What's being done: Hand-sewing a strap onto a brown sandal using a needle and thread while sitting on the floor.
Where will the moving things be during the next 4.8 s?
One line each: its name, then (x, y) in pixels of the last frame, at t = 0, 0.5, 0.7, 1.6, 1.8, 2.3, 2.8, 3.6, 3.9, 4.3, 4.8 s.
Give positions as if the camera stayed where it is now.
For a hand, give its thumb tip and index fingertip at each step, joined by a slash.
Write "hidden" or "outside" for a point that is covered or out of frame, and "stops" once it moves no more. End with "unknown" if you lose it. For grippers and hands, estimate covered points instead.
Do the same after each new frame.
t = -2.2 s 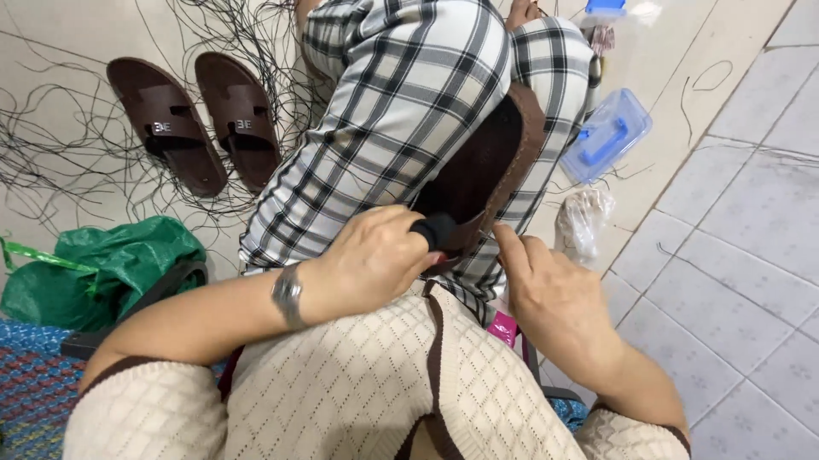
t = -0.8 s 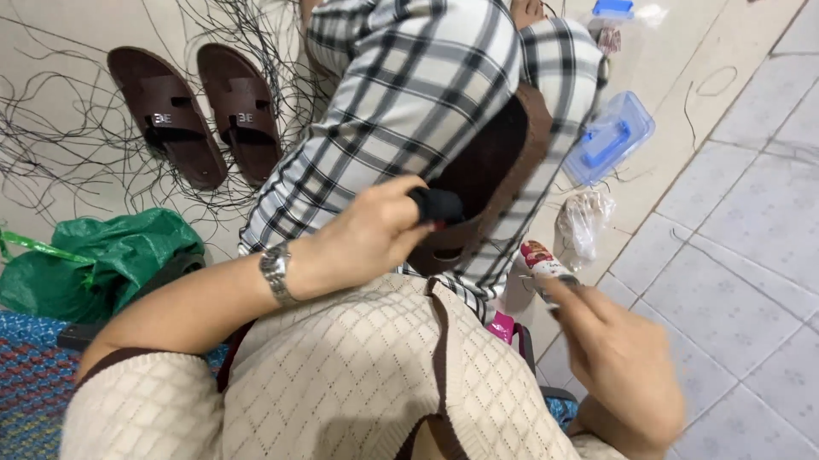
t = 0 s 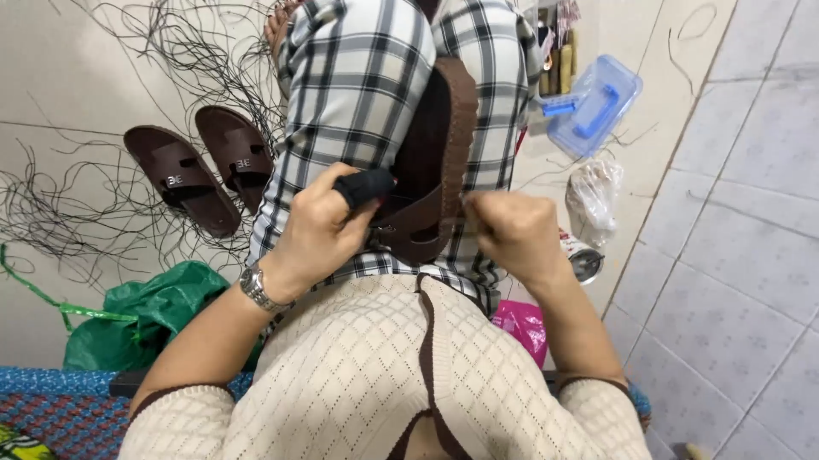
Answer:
wooden-handled sewing awl: (486, 222) (518, 218) (529, 217) (534, 187) (585, 162) (500, 216) (493, 223) (474, 218) (471, 220) (524, 241) (493, 226)
thin dark sewing thread: (407, 198) (464, 203) (483, 205) (480, 197) hidden hidden hidden hidden (424, 209) (466, 219) (400, 199)
left hand: (379, 199)/(380, 193) (315, 198)/(309, 140) (370, 224)/(351, 223) (367, 279)/(336, 297) (196, 150)/(168, 188) (419, 239)/(383, 229) (430, 238)/(422, 244) (381, 250)/(402, 240) (407, 216)/(401, 217) (353, 187)/(364, 178) (361, 205)/(349, 216)
right hand: (476, 201)/(476, 214) outside/(806, 242) (523, 227)/(529, 187) (496, 172)/(495, 179) (575, 163)/(578, 126) (489, 227)/(458, 205) (500, 239)/(457, 202) (471, 226)/(437, 201) (468, 225)/(436, 202) (527, 252)/(505, 225) (499, 229)/(462, 200)

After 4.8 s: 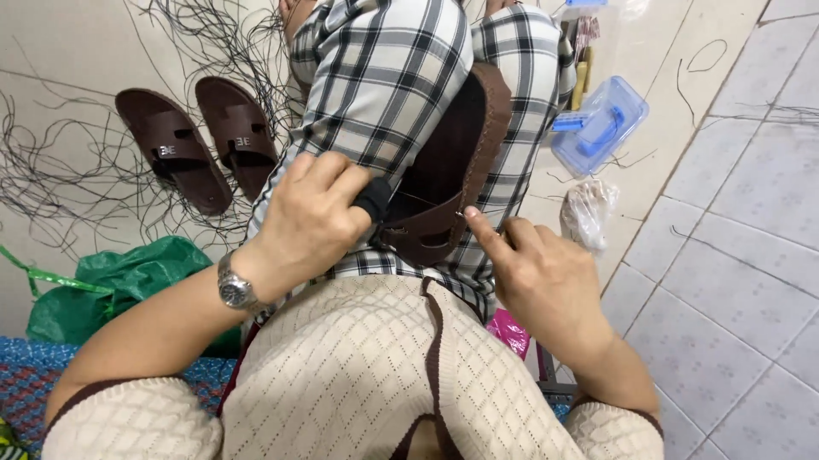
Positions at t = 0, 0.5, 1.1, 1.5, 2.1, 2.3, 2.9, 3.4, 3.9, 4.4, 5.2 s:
wooden-handled sewing awl: (505, 235) (504, 235) (504, 238) (493, 224) (488, 223) (480, 220) (537, 275) (515, 247) (517, 241) (551, 238) (527, 235)
thin dark sewing thread: (412, 198) (413, 200) (424, 199) (426, 206) (429, 217) (429, 216) (485, 247) (493, 236) (501, 225) (509, 215) (492, 214)
left hand: (372, 201)/(357, 211) (380, 215)/(367, 218) (405, 248)/(396, 248) (409, 256)/(413, 259) (386, 252)/(408, 223) (397, 222)/(414, 203) (396, 192)/(398, 190) (429, 161)/(410, 182) (419, 153)/(401, 175) (414, 166)/(389, 187) (372, 169)/(361, 179)
right hand: (510, 239)/(476, 206) (513, 260)/(484, 206) (510, 246)/(474, 206) (485, 230)/(470, 199) (486, 230)/(453, 196) (478, 226)/(451, 196) (526, 272)/(506, 253) (479, 240)/(490, 236) (510, 216)/(502, 223) (545, 214)/(530, 218) (756, 257)/(776, 261)

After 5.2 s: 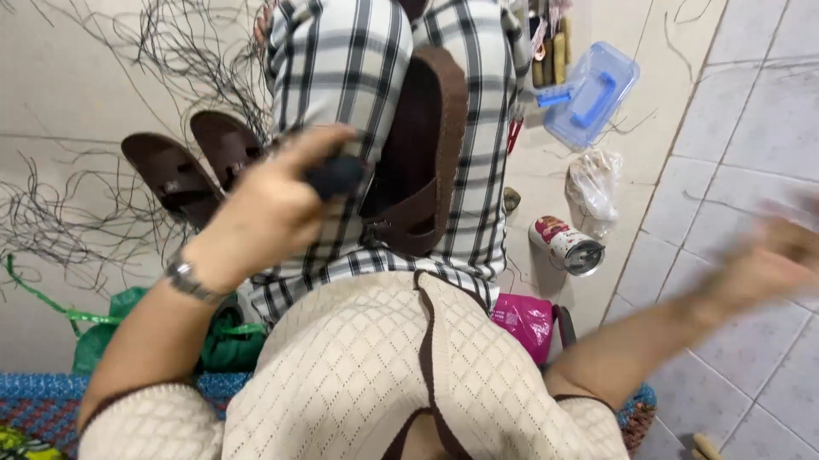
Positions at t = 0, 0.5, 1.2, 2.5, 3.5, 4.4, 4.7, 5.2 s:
brown sandal with stitched sole: (418, 151) (418, 151) (428, 156) (435, 161) (421, 169) (419, 174) (415, 163) (415, 163)
wooden-handled sewing awl: (505, 229) (491, 229) (486, 213) (481, 205) hidden (478, 234) (505, 241) (489, 231)
thin dark sewing thread: (460, 213) (449, 214) hidden hidden hidden hidden (392, 199) (386, 185)
left hand: (337, 187)/(328, 198) (381, 168)/(388, 194) (396, 224)/(367, 213) (405, 236)/(410, 240) (344, 203)/(335, 200) (382, 228)/(381, 220) (354, 197)/(362, 182) (364, 202)/(370, 191)
right hand: (766, 217)/(787, 218) (455, 217)/(455, 216) (476, 222)/(444, 193) (485, 214)/(446, 207) (436, 139)/(444, 53) (489, 243)/(440, 218) (468, 249)/(470, 215) (453, 249)/(457, 244)

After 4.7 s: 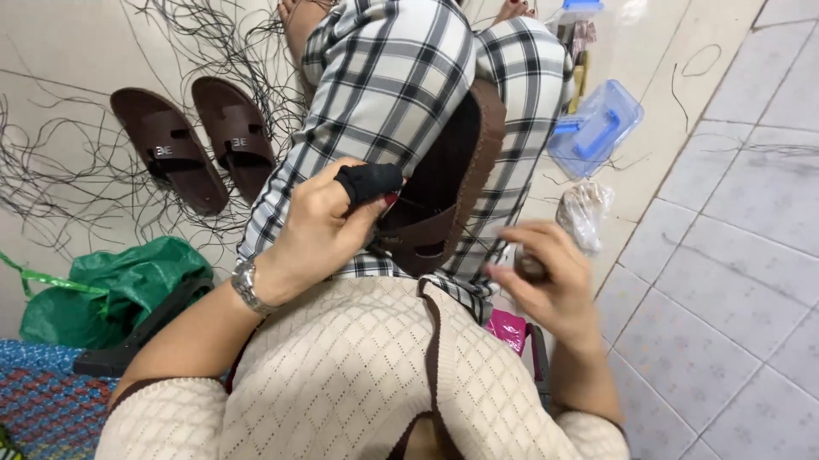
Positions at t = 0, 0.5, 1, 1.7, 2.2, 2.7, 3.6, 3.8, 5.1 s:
wooden-handled sewing awl: (529, 264) (514, 252) (513, 253) (511, 254) (562, 210) (603, 194) (508, 240) (498, 246) (536, 267)
thin dark sewing thread: (422, 206) (419, 190) (438, 211) (464, 240) (502, 208) hidden hidden hidden (483, 241)
left hand: (386, 198)/(397, 185) (395, 206)/(405, 196) (347, 186)/(330, 209) (360, 253)/(334, 249) (410, 236)/(364, 211) (178, 138)/(173, 132) (428, 229)/(401, 239) (442, 242)/(423, 242) (389, 195)/(394, 187)
right hand: (488, 266)/(497, 232) (475, 264)/(479, 259) (577, 207)/(567, 196) (479, 254)/(480, 244) (525, 192)/(521, 203) (580, 186)/(584, 153) (520, 247)/(478, 204) (506, 257)/(475, 208) (532, 268)/(514, 251)

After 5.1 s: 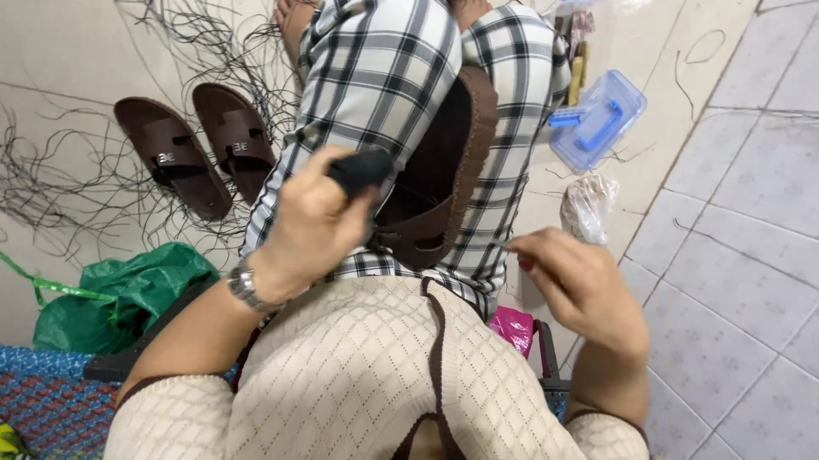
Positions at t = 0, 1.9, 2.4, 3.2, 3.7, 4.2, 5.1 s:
wooden-handled sewing awl: (531, 258) (613, 226) (542, 214) (559, 209) (508, 217) (504, 214) (497, 218)
thin dark sewing thread: (476, 233) hidden (476, 228) (409, 197) hidden hidden hidden
left hand: (380, 190)/(384, 182) (384, 212)/(387, 195) (423, 215)/(386, 207) (340, 170)/(326, 138) (424, 235)/(389, 233) (437, 234)/(434, 248) (439, 239)/(425, 245)
right hand: (527, 259)/(509, 242) (601, 205)/(618, 172) (512, 215)/(507, 221) (536, 203)/(538, 164) (503, 226)/(467, 203) stops

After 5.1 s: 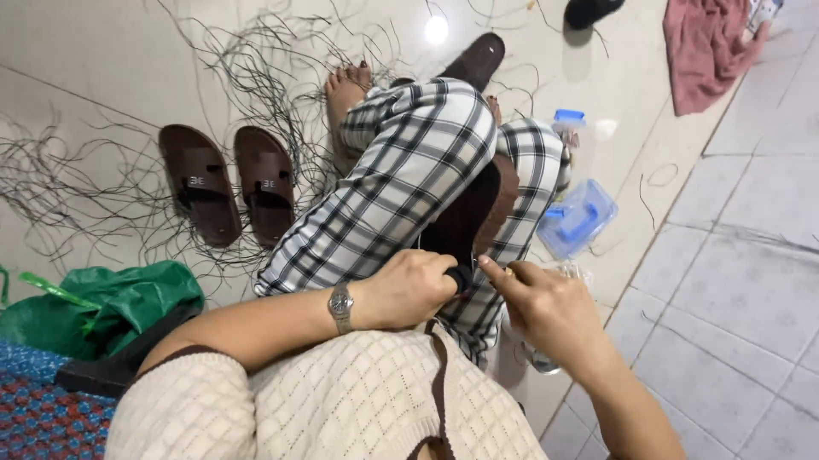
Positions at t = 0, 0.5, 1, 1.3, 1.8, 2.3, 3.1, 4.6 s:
wooden-handled sewing awl: (508, 273) (507, 270) (536, 281) (536, 281) (495, 267) (533, 304) (509, 282) (535, 256)
thin dark sewing thread: hidden hidden (436, 249) (434, 256) (453, 254) (491, 276) (444, 244) (487, 250)
left hand: (455, 285)/(440, 288) (455, 290)/(434, 285) (402, 248)/(387, 250) (404, 260)/(394, 256) (426, 262)/(440, 258) (435, 266)/(424, 265) (427, 239)/(436, 229) (411, 279)/(370, 285)
right hand: (513, 285)/(485, 262) (496, 280)/(478, 264) outside (536, 436)/(533, 454) (490, 273)/(486, 262) (540, 316)/(509, 279) (508, 274)/(502, 262) (503, 239)/(500, 241)

